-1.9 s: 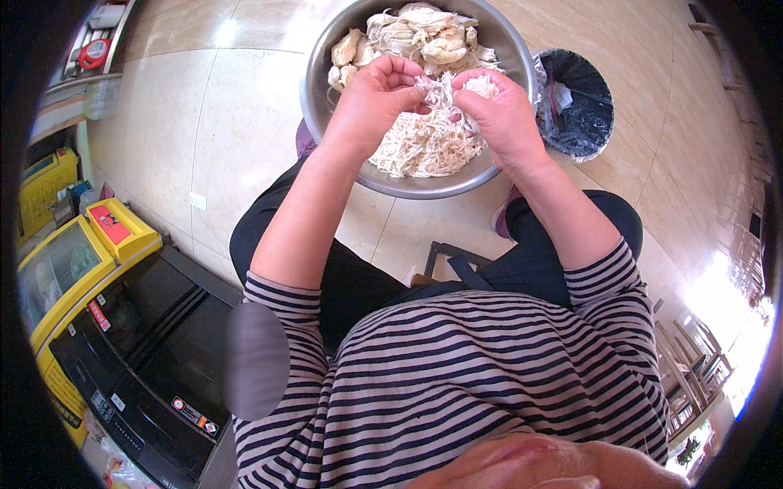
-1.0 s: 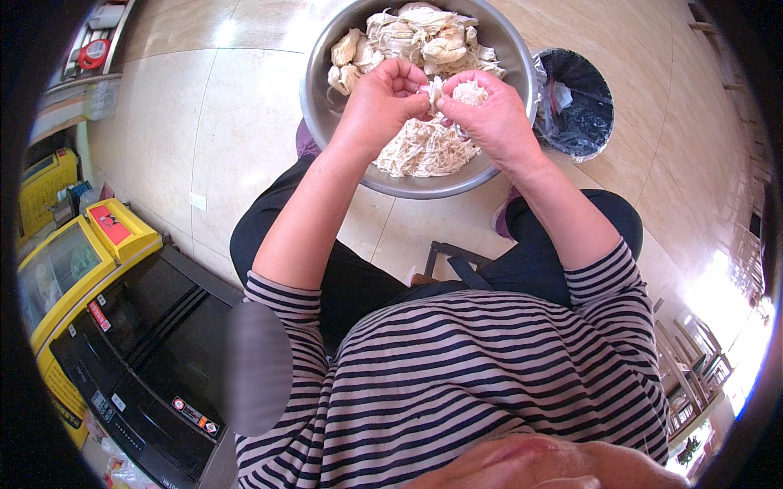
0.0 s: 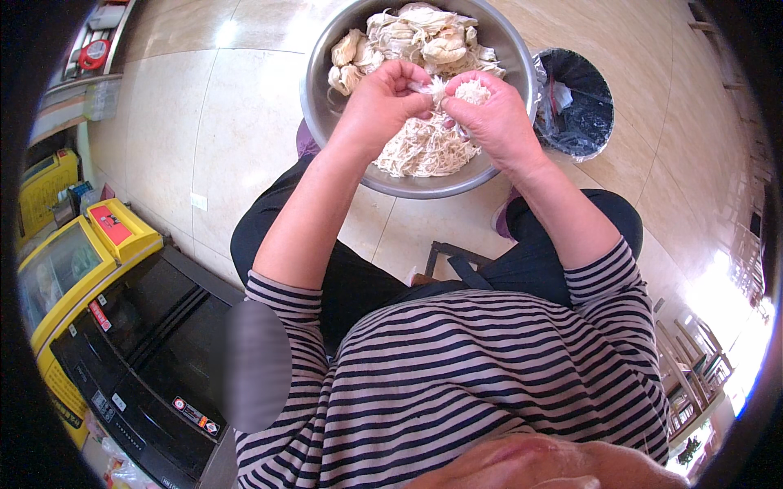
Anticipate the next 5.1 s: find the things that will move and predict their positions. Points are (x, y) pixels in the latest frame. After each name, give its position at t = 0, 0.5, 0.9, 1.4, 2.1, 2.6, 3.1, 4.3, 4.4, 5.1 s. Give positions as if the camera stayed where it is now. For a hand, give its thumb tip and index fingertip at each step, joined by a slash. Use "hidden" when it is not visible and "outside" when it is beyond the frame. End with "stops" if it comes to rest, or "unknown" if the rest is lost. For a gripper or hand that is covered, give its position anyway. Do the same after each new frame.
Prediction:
piece of cooked chicken: (469, 94) (469, 93) (464, 98) (457, 106) (470, 99) (480, 100) (462, 119) (465, 97) stops
left hand: (430, 96)/(424, 81) (425, 95)/(422, 77) (430, 101)/(424, 84) (428, 108)/(425, 90) (412, 119)/(417, 100) (398, 113)/(403, 104) (451, 108)/(442, 103) (434, 99)/(430, 92) (429, 92)/(423, 84) (434, 97)/(430, 90)
right hand: (445, 102)/(446, 92) (443, 101)/(443, 90) (443, 106)/(441, 101) (436, 112)/(437, 108) (441, 103)/(444, 98) (456, 84)/(455, 85) (460, 68)/(438, 83) (448, 103)/(445, 92) stops

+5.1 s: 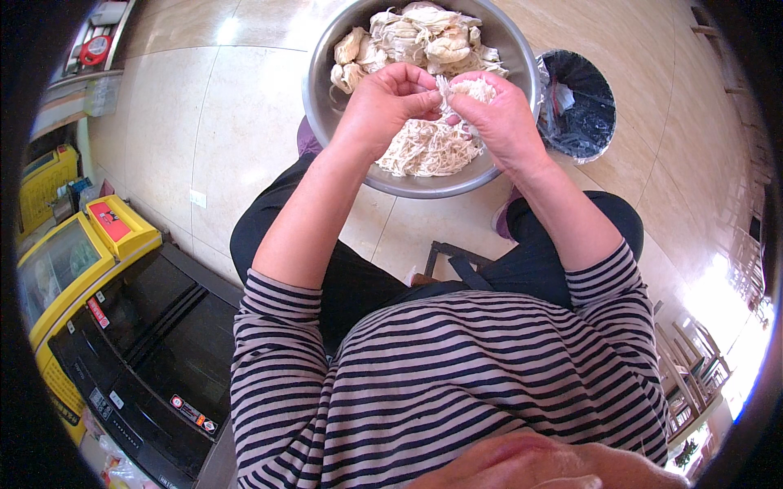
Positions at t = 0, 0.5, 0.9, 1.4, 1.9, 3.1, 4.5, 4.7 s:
left hand: (438, 96)/(433, 88) (439, 93)/(429, 86) (440, 93)/(425, 86) (430, 88)/(412, 82) (438, 93)/(419, 87) (436, 99)/(418, 87) (442, 106)/(437, 94) (444, 103)/(438, 98)

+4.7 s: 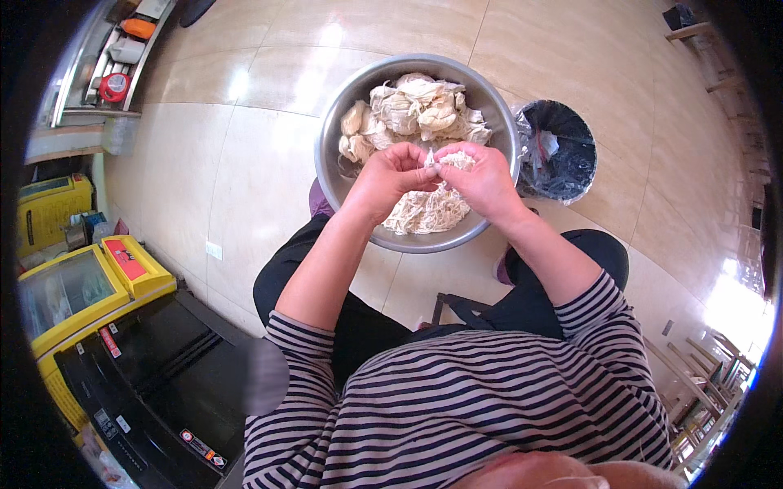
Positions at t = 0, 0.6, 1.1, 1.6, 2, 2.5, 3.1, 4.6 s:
piece of cooked chicken: (454, 161) (459, 172) (465, 174) (481, 162) (472, 173) (465, 164) (468, 156) (469, 156)
left hand: (434, 168)/(430, 164) (441, 182)/(439, 169) (445, 183)/(442, 168) (416, 203)/(424, 190) (441, 164)/(436, 166) (447, 161)/(442, 157) (443, 154)/(443, 154) (442, 161)/(432, 149)
right hand: (440, 167)/(439, 158) (448, 181)/(446, 168) (458, 182)/(457, 172) (459, 164)/(459, 160) (470, 143)/(453, 148) (461, 144)/(448, 143) (455, 155)/(456, 145) (456, 162)/(458, 146)

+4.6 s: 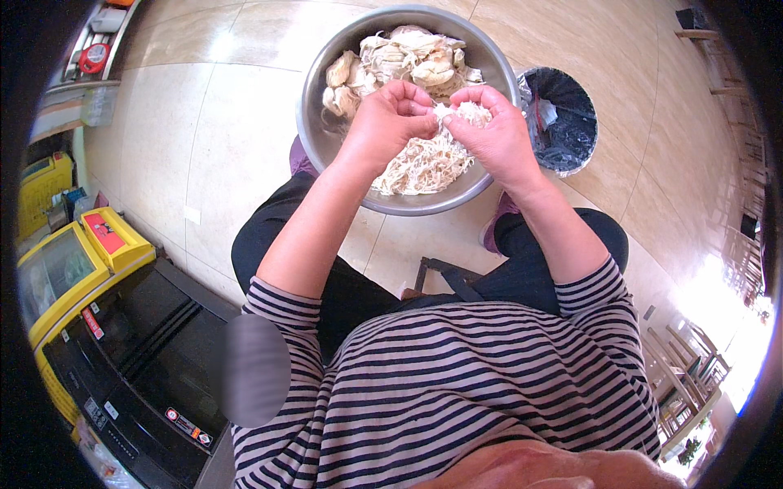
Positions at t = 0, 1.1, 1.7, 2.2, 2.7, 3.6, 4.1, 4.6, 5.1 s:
left hand: (437, 118)/(427, 104) (434, 112)/(423, 97) (433, 112)/(421, 97) (429, 104)/(414, 92) (435, 115)/(427, 97) (432, 108)/(418, 88) (432, 112)/(419, 90) (436, 118)/(422, 96) (437, 120)/(423, 98)

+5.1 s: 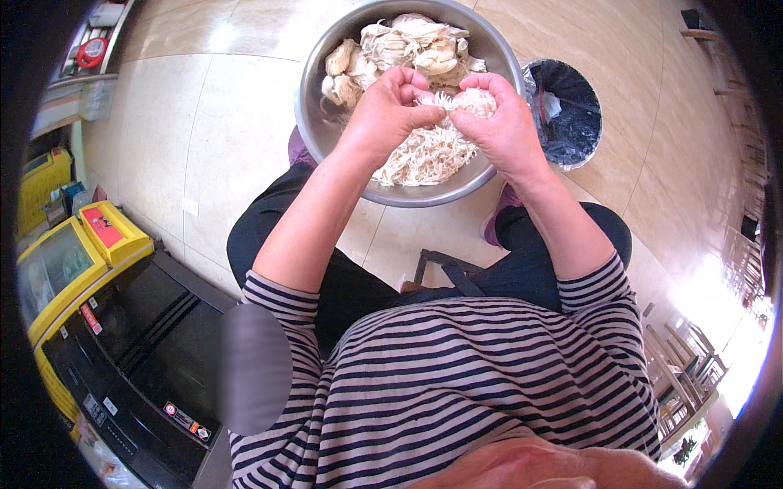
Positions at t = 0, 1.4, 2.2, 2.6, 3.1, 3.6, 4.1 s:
piece of cooked chicken: (469, 104) (468, 104) (469, 99) (459, 102) (452, 108) (458, 103) (461, 102)
left hand: (440, 109)/(426, 87) (439, 109)/(424, 86) (436, 105)/(421, 86) (430, 114)/(429, 85) (433, 122)/(442, 81) (430, 102)/(426, 85) (435, 104)/(427, 85)
right hand: (457, 112)/(464, 87) (457, 110)/(465, 86) (454, 105)/(465, 84) (453, 109)/(463, 84) (439, 114)/(450, 91) (448, 107)/(453, 86) (452, 107)/(458, 84)

